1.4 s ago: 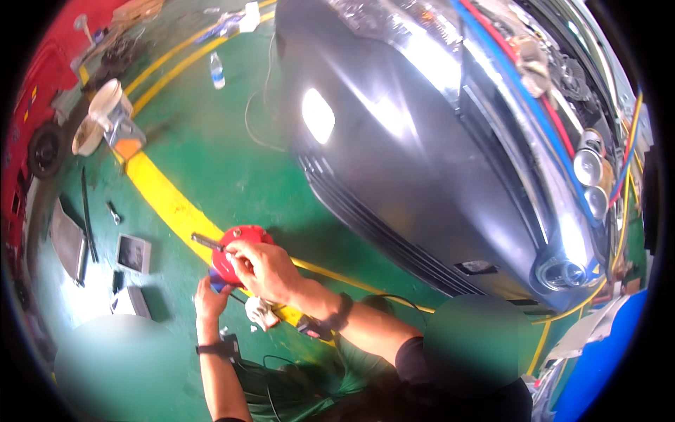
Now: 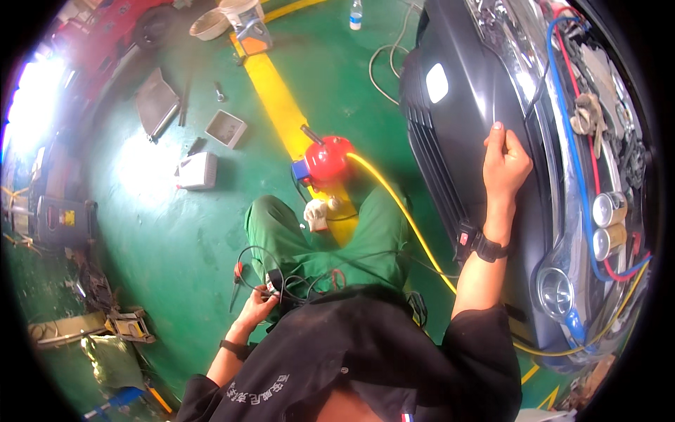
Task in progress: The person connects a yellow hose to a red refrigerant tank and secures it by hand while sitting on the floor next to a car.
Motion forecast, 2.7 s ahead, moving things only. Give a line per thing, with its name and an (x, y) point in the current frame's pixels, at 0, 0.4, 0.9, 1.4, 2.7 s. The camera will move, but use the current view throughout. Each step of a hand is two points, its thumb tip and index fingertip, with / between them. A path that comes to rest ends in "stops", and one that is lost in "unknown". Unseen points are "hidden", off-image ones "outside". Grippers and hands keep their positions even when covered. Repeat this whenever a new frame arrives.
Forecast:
left hand: (277, 298)/(271, 292) (294, 287)/(275, 275) (291, 280)/(273, 271) (284, 261)/(270, 239) (306, 221)/(300, 205)
right hand: (497, 122)/(494, 146) (516, 116)/(514, 139) (536, 129)/(531, 150) (518, 125)/(516, 145) (595, 309)/(604, 320)

